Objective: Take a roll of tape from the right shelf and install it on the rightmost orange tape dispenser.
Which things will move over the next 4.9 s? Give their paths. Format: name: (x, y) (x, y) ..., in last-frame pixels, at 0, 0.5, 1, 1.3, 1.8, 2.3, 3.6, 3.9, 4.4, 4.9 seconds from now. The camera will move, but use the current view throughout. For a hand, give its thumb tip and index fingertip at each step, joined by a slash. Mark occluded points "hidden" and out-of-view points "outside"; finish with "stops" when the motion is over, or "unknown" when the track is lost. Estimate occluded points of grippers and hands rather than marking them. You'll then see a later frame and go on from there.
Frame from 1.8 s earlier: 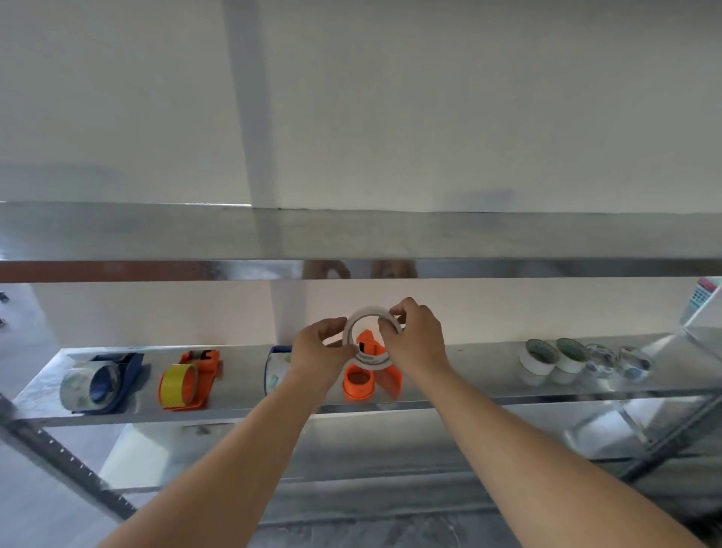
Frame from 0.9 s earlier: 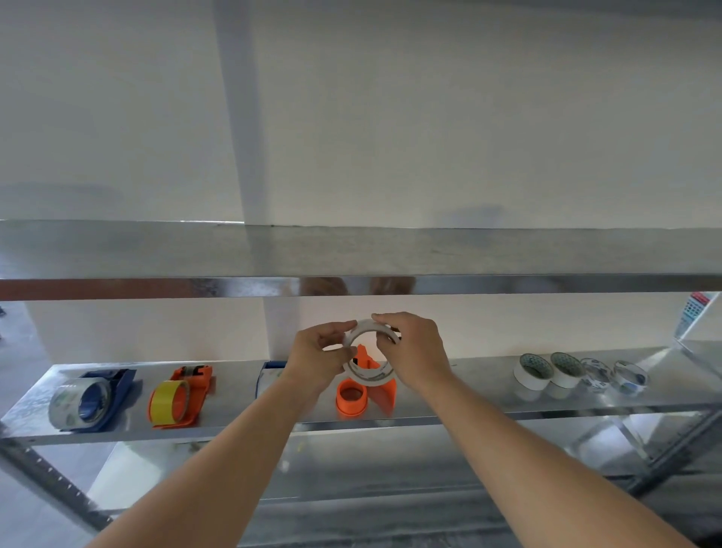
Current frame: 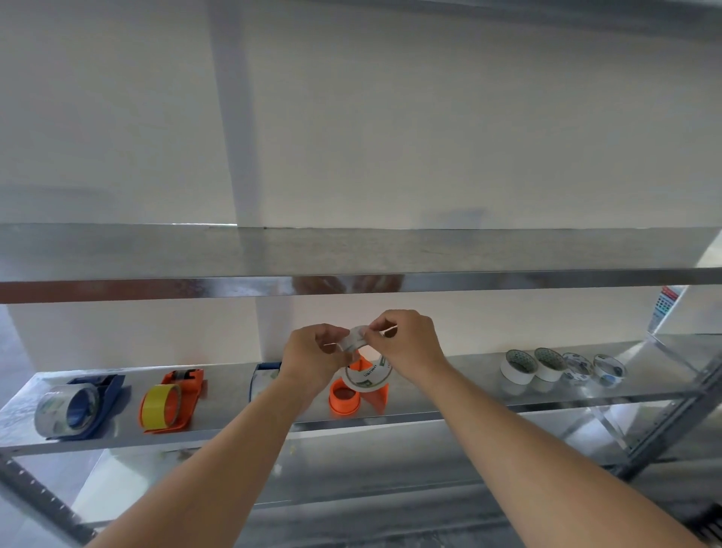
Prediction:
clear tape roll with white printed core: (364, 359) (351, 359) (347, 354) (345, 355) (346, 365) (347, 386) stops
left hand: (358, 354)/(350, 337) (349, 360)/(339, 343) (346, 356)/(334, 340) (344, 355)/(331, 340) (340, 362)/(329, 347) (339, 383)/(332, 370) (331, 379)/(334, 374) (331, 383)/(333, 376) (328, 381)/(326, 376) (332, 389)/(335, 383)
right hand: (363, 329)/(368, 333) (352, 343)/(361, 341) (354, 337)/(358, 336) (355, 336)/(350, 325) (354, 336)/(351, 333) (355, 357)/(354, 355) (358, 380)/(353, 372) (352, 385)/(351, 374) (365, 372)/(364, 361) (369, 375)/(369, 367)

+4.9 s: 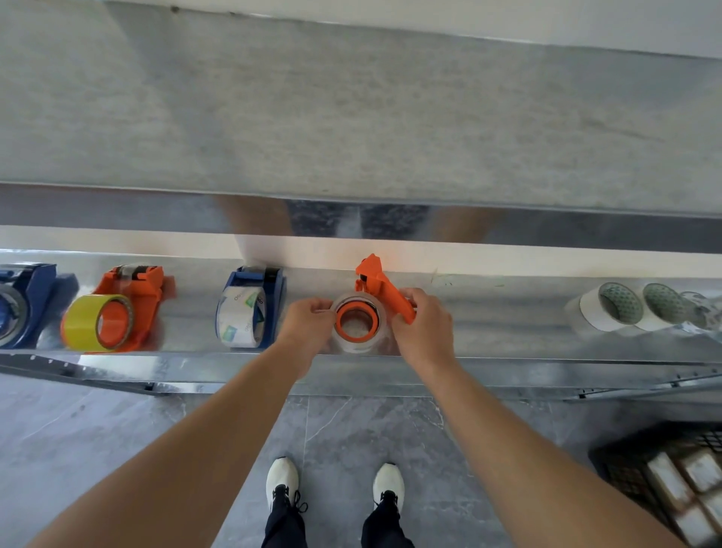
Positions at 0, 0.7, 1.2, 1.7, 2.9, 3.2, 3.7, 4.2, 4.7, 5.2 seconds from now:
clear tape roll with white printed core: (358, 323) (367, 324) (357, 322) (363, 327) (364, 332) (366, 333) (365, 343) (362, 352) (352, 344) (359, 333)
orange tape dispenser: (376, 296) (379, 297) (368, 301) (368, 306) (369, 302) (371, 301) (376, 306) (378, 311) (367, 307) (364, 304)
left hand: (338, 319)/(343, 311) (340, 300)/(341, 309) (356, 296)/(368, 312) (368, 307)/(377, 319) (369, 316)/(376, 325) (378, 350)/(376, 332) (377, 355)/(380, 337) (371, 353)/(376, 332) (357, 340)/(366, 335) (356, 302)/(370, 314)
right hand: (392, 309)/(394, 294) (405, 321)/(400, 303) (394, 308)/(403, 304) (360, 285)/(363, 281) (360, 259)/(368, 262) (358, 249)/(365, 254) (372, 248)/(369, 250) (362, 249)/(369, 262) (370, 296)/(360, 289) (376, 269)/(364, 292)

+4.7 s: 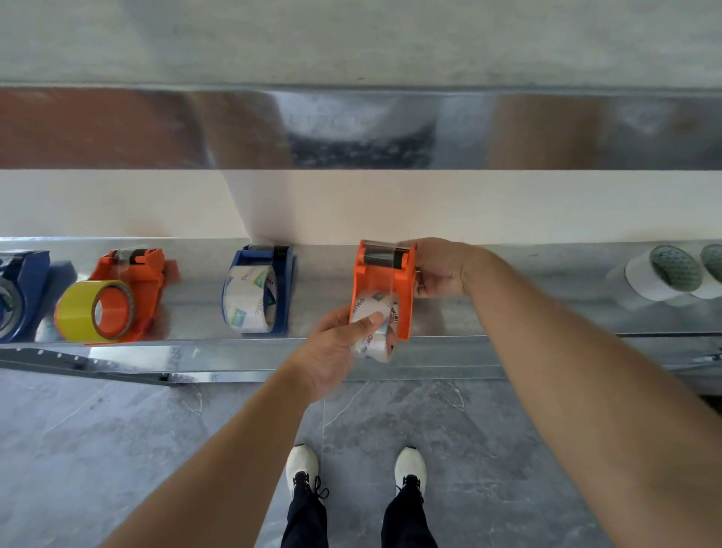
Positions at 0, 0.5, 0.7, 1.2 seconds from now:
clear tape roll with white printed core: (375, 324) (383, 312) (385, 307) (395, 305)
left hand: (382, 319)/(390, 314) (378, 277)/(394, 291) (387, 296)/(395, 289) (399, 290)/(402, 288)
right hand: (392, 271)/(380, 264) (398, 240)/(384, 267) (394, 253)/(397, 277) (409, 242)/(421, 265)

